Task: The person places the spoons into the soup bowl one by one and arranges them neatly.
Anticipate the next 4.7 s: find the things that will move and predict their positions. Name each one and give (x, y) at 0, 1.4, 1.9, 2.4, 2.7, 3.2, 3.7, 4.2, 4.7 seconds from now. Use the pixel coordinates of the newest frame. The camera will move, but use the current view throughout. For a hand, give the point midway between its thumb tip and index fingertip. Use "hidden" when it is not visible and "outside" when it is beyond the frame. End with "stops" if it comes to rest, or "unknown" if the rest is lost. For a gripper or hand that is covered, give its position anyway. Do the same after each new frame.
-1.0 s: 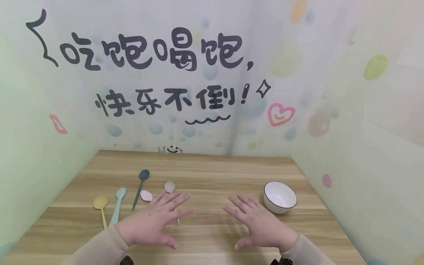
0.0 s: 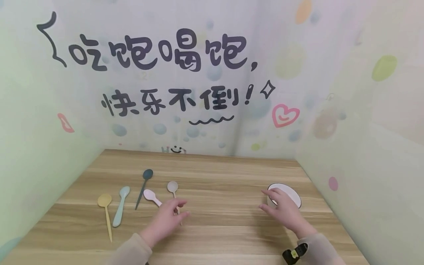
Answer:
white bowl with dark rim: (285, 198) (283, 199) (281, 200) (271, 199) (263, 200) (248, 201) (229, 200) (216, 201) (210, 201)
left hand: (189, 207) (179, 203) (178, 203) stops
right hand: (260, 198) (290, 194) (287, 198) (277, 198) (269, 198) (254, 198) (234, 197) (222, 197) (216, 198)

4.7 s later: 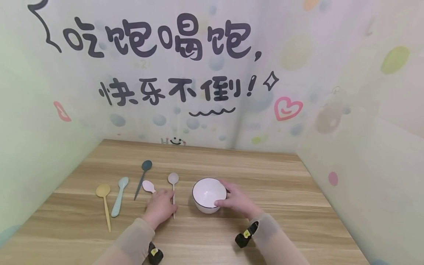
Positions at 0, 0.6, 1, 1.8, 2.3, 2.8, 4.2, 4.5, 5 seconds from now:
beige long-handled spoon: (174, 192) (174, 192) (174, 192) (176, 192) (176, 191) (177, 191) (178, 190) (180, 187) (181, 185)
left hand: (175, 198) (175, 199) (174, 198) (175, 196) (176, 194) (176, 194) (176, 193) (178, 190) (176, 189)
right hand: (216, 191) (220, 195) (220, 199) unknown

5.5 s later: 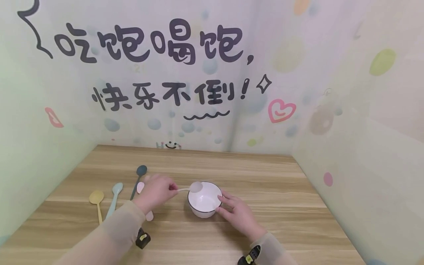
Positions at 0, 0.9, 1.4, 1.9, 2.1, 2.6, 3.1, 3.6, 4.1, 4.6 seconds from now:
beige long-handled spoon: (183, 189) (188, 187) (189, 190) (192, 191) (193, 191) (196, 191) (200, 193) stops
left hand: (177, 192) (183, 188) (185, 189) (189, 189) (190, 189) (193, 188) (196, 185) (194, 183) (188, 179) (174, 178)

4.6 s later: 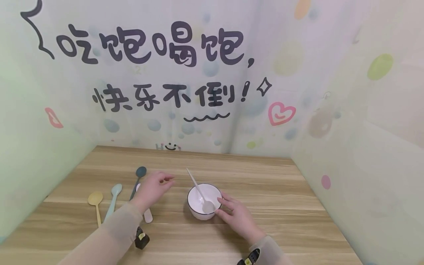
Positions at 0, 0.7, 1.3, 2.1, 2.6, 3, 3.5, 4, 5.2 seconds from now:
pink plastic spoon: (145, 205) (145, 205) (145, 205) (145, 205) (150, 204) (155, 204) (156, 204) (156, 204) (160, 204)
left hand: (174, 180) (159, 181) (143, 186) (141, 195) (146, 199) (153, 199) (155, 198) (158, 202) (157, 206)

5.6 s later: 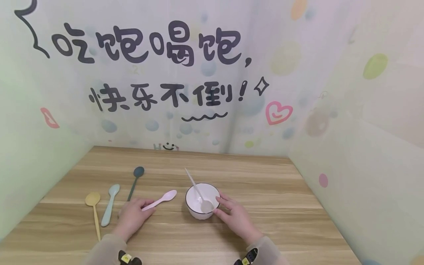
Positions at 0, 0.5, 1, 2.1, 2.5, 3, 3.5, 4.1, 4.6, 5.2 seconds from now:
pink plastic spoon: (159, 201) (159, 202) (159, 201) (165, 193) (167, 189) (161, 197) (163, 197) (162, 197) (163, 195) (162, 191)
left hand: (154, 205) (155, 206) (155, 206) (160, 196) (163, 192) (165, 190) (162, 196) (161, 200) (159, 200) (158, 196)

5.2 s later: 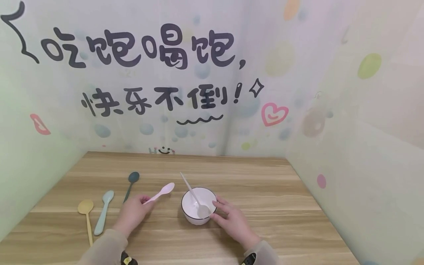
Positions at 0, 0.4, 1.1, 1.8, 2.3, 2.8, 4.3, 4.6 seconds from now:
pink plastic spoon: (157, 196) (159, 192) (169, 190) (180, 193) (185, 197) (188, 199) (194, 200) (194, 200)
left hand: (153, 201) (155, 197) (163, 194) (174, 195) (179, 197) (183, 197) (190, 195) (189, 194)

